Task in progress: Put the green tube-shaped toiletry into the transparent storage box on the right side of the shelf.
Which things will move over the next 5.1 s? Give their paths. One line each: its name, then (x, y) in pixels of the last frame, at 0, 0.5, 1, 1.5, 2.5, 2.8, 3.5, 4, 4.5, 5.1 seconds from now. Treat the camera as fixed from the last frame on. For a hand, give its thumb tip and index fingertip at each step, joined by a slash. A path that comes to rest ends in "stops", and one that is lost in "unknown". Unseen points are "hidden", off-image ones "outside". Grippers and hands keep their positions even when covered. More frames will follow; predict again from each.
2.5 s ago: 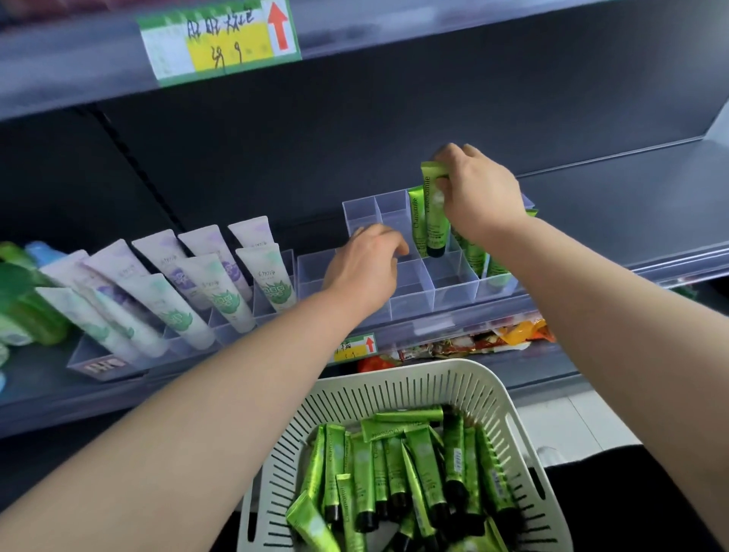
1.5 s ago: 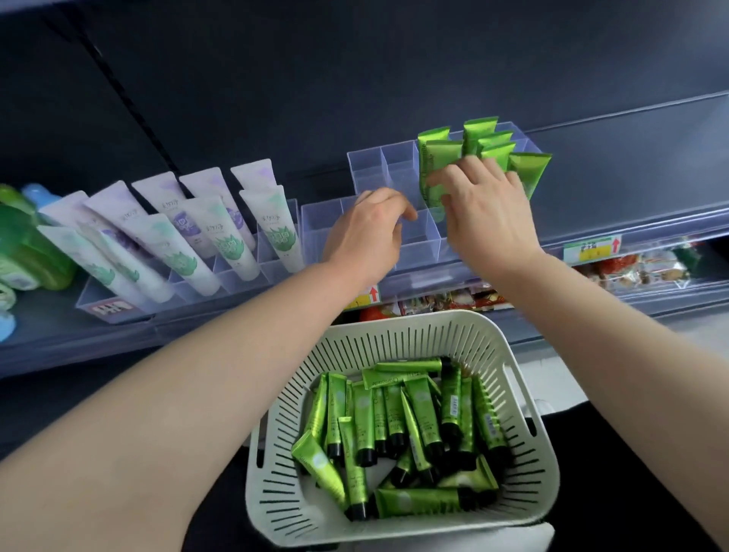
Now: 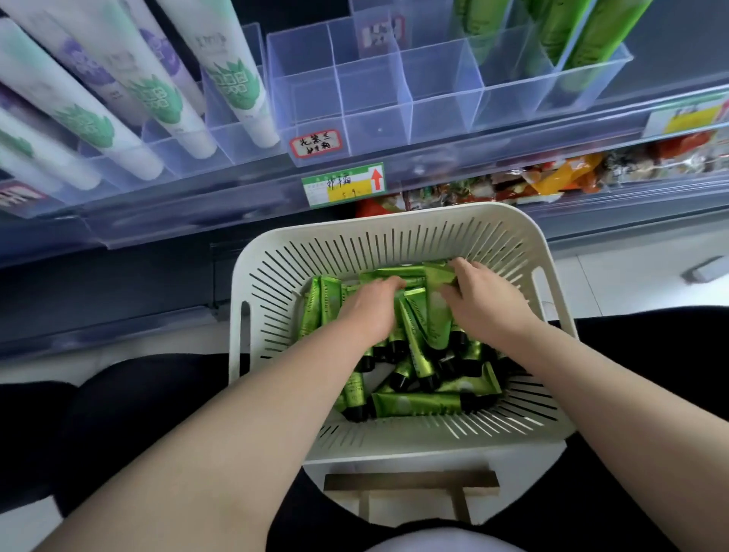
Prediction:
green tube with black cap: (412, 341) (419, 338) (418, 302) (496, 23) outside outside outside stops
green tube with black cap: (439, 307) (451, 296) (465, 274) (613, 99) outside outside (561, 12) stops
green tube with black cap: hidden hidden (433, 333) (433, 333) (433, 333) (433, 333) (433, 333) (433, 333) (433, 333) (418, 301)
left hand: (371, 313)/(404, 277) (409, 302)/(407, 299) (404, 261)/(408, 254) outside outside outside (442, 2)/outside (382, 241)/(403, 234) (362, 303)/(370, 295) (349, 334)/(362, 314)
right hand: (441, 276)/(447, 259) (461, 266)/(464, 265) (477, 245)/(470, 224) (668, 1)/outside outside outside outside (474, 262)/(451, 245) (450, 319)/(449, 295) (418, 324)/(433, 291)

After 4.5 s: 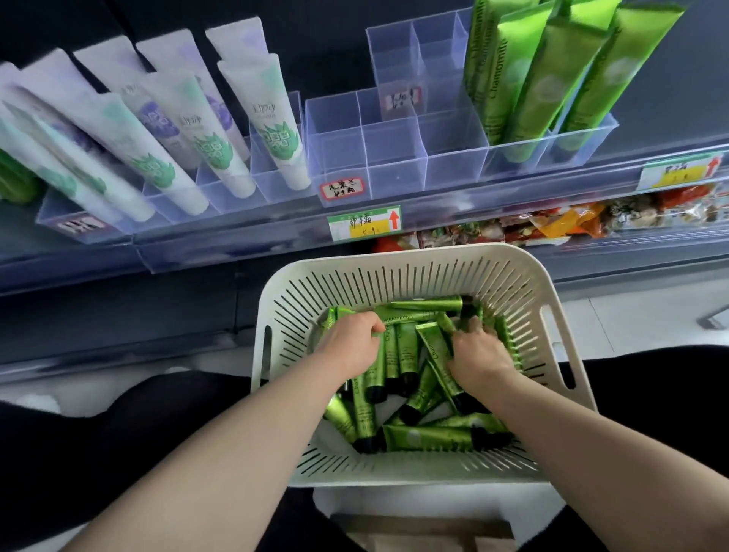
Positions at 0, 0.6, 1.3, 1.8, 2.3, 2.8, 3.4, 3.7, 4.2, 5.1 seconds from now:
green tube with black cap: (375, 368) (376, 369) (381, 376) (392, 332) (419, 117) (424, 39) (419, 68) stops
green tube with black cap: (442, 364) (429, 335) (434, 341) (453, 335) (501, 219) (515, 154) (475, 122) (465, 22) (443, 38) (448, 91)
left hand: (376, 334)/(384, 326) (362, 364)/(374, 345) (389, 365)/(374, 356) (403, 318)/(391, 312) (409, 67)/(426, 34) outside (390, 15)/outside (371, 80)/(398, 63) (380, 90)/(403, 77) (388, 141)/(407, 124)
right hand: (461, 353)/(460, 330) (429, 356)/(444, 324) (429, 329)/(441, 335) (445, 314)/(451, 307) (517, 181)/(515, 162) (547, 100)/(540, 84) (501, 49)/(495, 29) outside outside (469, 116)/(452, 92)

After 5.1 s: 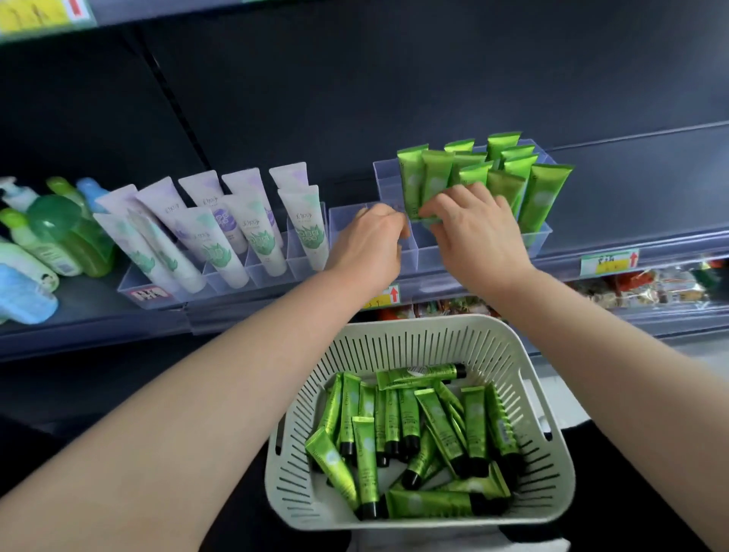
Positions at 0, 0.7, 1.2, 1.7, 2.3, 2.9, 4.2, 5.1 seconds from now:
green tube with black cap: (366, 464) (366, 464) (366, 464) (366, 464) (366, 464) (369, 428) (431, 205) (422, 212)
green tube with black cap: (441, 429) (441, 429) (441, 429) (441, 429) (431, 423) (421, 427) (497, 257) (456, 190)
left hand: (390, 238)/(403, 228) (349, 409)/(361, 398) (354, 424)/(361, 408) (348, 429)/(344, 411) (372, 447)/(358, 412) (365, 400)/(369, 384) (420, 178)/(435, 161) (397, 242)/(408, 238)
right hand: (444, 224)/(431, 210) (439, 415)/(422, 399) (408, 452)/(401, 428) (436, 427)/(421, 409) (432, 433)/(435, 402) (409, 414)/(426, 417) (502, 231)/(493, 211) (473, 158)/(464, 136)

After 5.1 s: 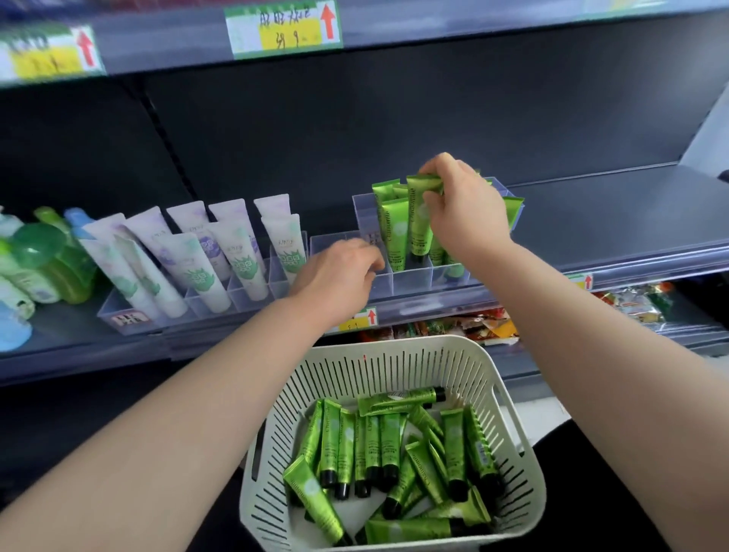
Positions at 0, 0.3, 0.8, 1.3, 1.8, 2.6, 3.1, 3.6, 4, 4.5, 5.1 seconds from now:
green tube with black cap: (420, 216) (414, 243) (416, 244) (412, 262) stops
green tube with black cap: (390, 447) (390, 447) (390, 447) (390, 447) (390, 447) (390, 447) (390, 447) (370, 467) (364, 489) (361, 382) (350, 207)
green tube with black cap: (426, 472) (426, 472) (426, 472) (426, 472) (426, 472) (385, 458) (399, 439) (415, 457) (415, 458) (411, 393) (417, 264)
left hand: (371, 264)/(381, 261) (367, 269)/(381, 265) (376, 268)/(388, 263) (355, 345)/(372, 339) (334, 436)/(343, 423) (341, 443)/(349, 427) (356, 446)/(354, 434) (359, 474)/(351, 456) (363, 467)/(362, 459) (363, 360)/(364, 348) (336, 177)/(346, 167)
right hand: (435, 190)/(426, 171) (433, 222)/(417, 201) (430, 213)/(417, 197) (432, 335)/(412, 317) (428, 437)/(410, 421) (422, 481)/(399, 436) (399, 462)/(406, 423) (412, 434)/(416, 407) (410, 423)/(407, 408) (406, 363)/(400, 349) (421, 231)/(409, 218)

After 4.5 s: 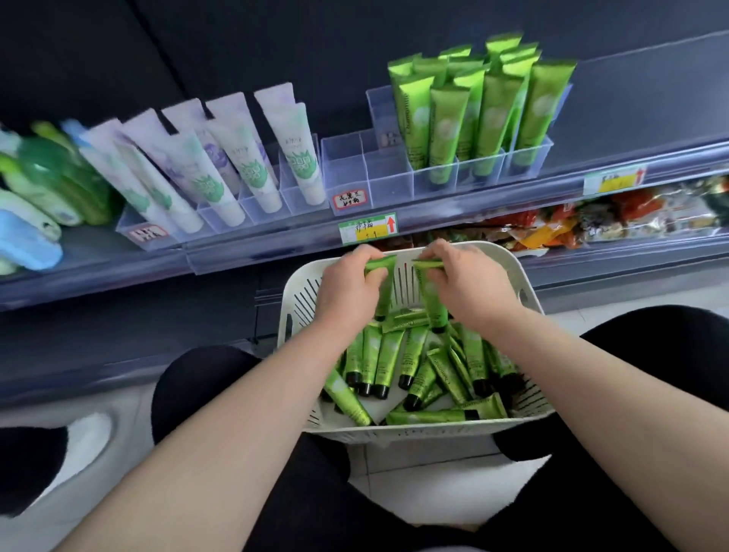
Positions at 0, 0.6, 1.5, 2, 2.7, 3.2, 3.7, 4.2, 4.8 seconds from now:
green tube with black cap: (382, 287) (365, 87) (370, 105) (365, 122) stops
green tube with black cap: (433, 296) (444, 146) (427, 126) (375, 89) (383, 121) (385, 132) stops
left hand: (383, 265)/(384, 253) (345, 47)/(357, 34) (340, 71)/(362, 50) (324, 147)/(351, 134) (346, 173)/(367, 161) (348, 197)/(371, 186) (350, 302)/(364, 288) (363, 352)/(367, 338) (366, 354)/(372, 343)
right hand: (428, 266)/(422, 253) (448, 104)/(434, 89) (433, 80)/(419, 61) (383, 39)/(375, 24) (395, 85)/(377, 67) (398, 125)/(376, 104) (424, 282)/(405, 268) (463, 345)/(437, 324) (451, 344)/(428, 342)

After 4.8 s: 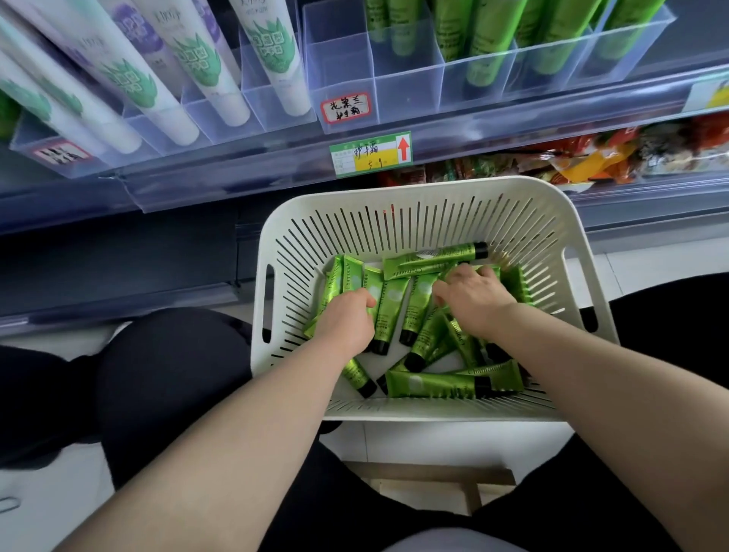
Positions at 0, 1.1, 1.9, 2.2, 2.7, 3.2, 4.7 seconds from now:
green tube with black cap: (427, 339) (446, 323) (391, 280) (367, 166) outside outside outside
green tube with black cap: (462, 339) (473, 327) (457, 292) (459, 213) (501, 64) outside outside
left hand: (364, 310)/(372, 297) (428, 339)/(423, 320) (404, 275)/(390, 271) (378, 129)/(364, 137) outside outside outside
right hand: (465, 303)/(438, 299) (484, 293)/(471, 283) (455, 258)/(445, 252) (468, 157)/(451, 146) outside outside outside

